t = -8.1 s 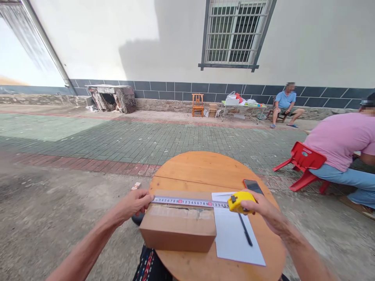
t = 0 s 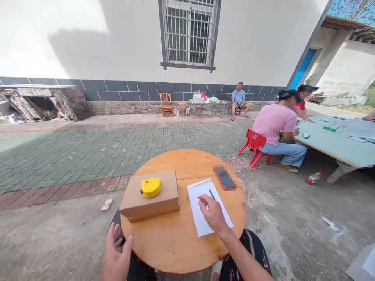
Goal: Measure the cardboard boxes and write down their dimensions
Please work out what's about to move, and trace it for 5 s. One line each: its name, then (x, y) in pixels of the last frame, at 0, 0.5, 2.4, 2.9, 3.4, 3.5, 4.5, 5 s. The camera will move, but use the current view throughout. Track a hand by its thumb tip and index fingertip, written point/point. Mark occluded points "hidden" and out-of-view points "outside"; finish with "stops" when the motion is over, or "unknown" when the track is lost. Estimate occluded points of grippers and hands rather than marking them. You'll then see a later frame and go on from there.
black pen: (213, 197) (227, 198) hidden hidden (223, 206) (222, 205) (207, 199) (206, 202)
left hand: (133, 232)/(115, 223) (197, 248)/(196, 229) unknown
right hand: (202, 203)/(197, 200) (230, 204)/(225, 200) unknown

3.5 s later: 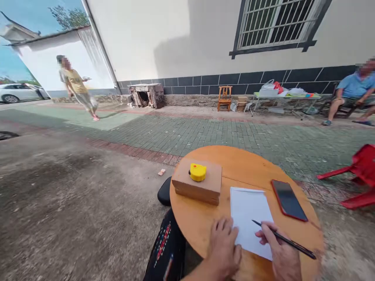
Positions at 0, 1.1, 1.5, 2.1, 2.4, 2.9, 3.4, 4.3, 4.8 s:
black pen: (284, 239) (258, 217) (255, 219) (253, 219) (253, 219) (252, 218) (253, 219) stops
left hand: (246, 252)/(244, 234) (236, 238)/(243, 235) stops
right hand: (264, 227)/(266, 228) (246, 208)/(246, 214) (243, 212)/(242, 217) stops

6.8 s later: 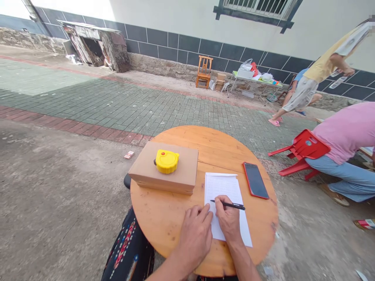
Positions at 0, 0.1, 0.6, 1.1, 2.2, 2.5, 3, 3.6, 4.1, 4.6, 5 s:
black pen: (228, 205) (229, 205) (229, 205) (233, 205) (230, 204) (230, 204) (241, 205) (241, 207) (237, 207) (237, 207) (230, 204)
right hand: (217, 198)/(215, 203) (218, 198)/(216, 202) (218, 197)/(216, 203) (221, 197)/(219, 202) (219, 197)/(217, 202) (219, 197)/(217, 203) (228, 194)/(226, 197) (228, 199)/(225, 203) (225, 200)/(222, 204) (225, 200)/(222, 203) (231, 202)/(223, 190)

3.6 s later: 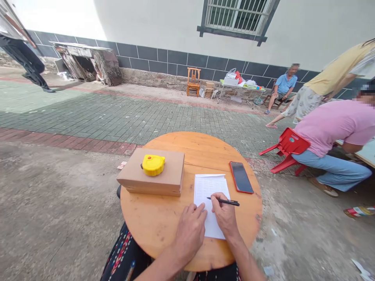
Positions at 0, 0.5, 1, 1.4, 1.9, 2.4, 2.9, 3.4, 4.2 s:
brown cardboard box: (152, 172) (152, 172) (152, 172) (152, 172) (152, 172) (152, 172) (152, 172) (157, 176) (157, 198)
yellow tape measure: (153, 165) (153, 165) (153, 165) (153, 165) (153, 165) (153, 165) (153, 165) (152, 165) (199, 200)
black pen: (223, 201) (220, 201) (220, 201) (215, 200) (221, 202) stops
left hand: (198, 221)/(206, 216) (200, 219)/(207, 218) (200, 220)/(207, 218) (200, 220)/(207, 218) (197, 222)/(202, 211) (201, 222)/(203, 209) (142, 204)/(136, 188) (129, 165)/(131, 159) (121, 214)/(118, 197)
right hand: (212, 195)/(211, 200) (211, 197)/(209, 201) (210, 197)/(209, 200) (217, 198)/(209, 188) (230, 222)/(229, 209) (232, 223)/(232, 208) (211, 206)/(211, 195) (146, 179)/(149, 154) (202, 196)/(201, 185)

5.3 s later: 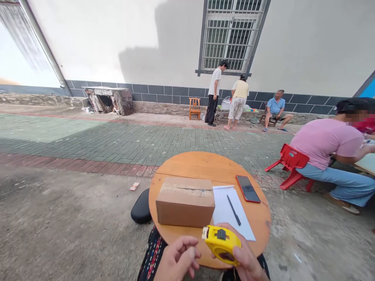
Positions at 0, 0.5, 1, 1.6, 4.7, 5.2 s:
yellow tape measure: (222, 244) (213, 260) (240, 228) (230, 180) (204, 240) (187, 261)
left hand: (195, 246)/(198, 245) (195, 249)/(194, 258) (158, 207)/(152, 222) (165, 176)/(159, 183) (205, 178)/(200, 181) (185, 210)/(189, 213)

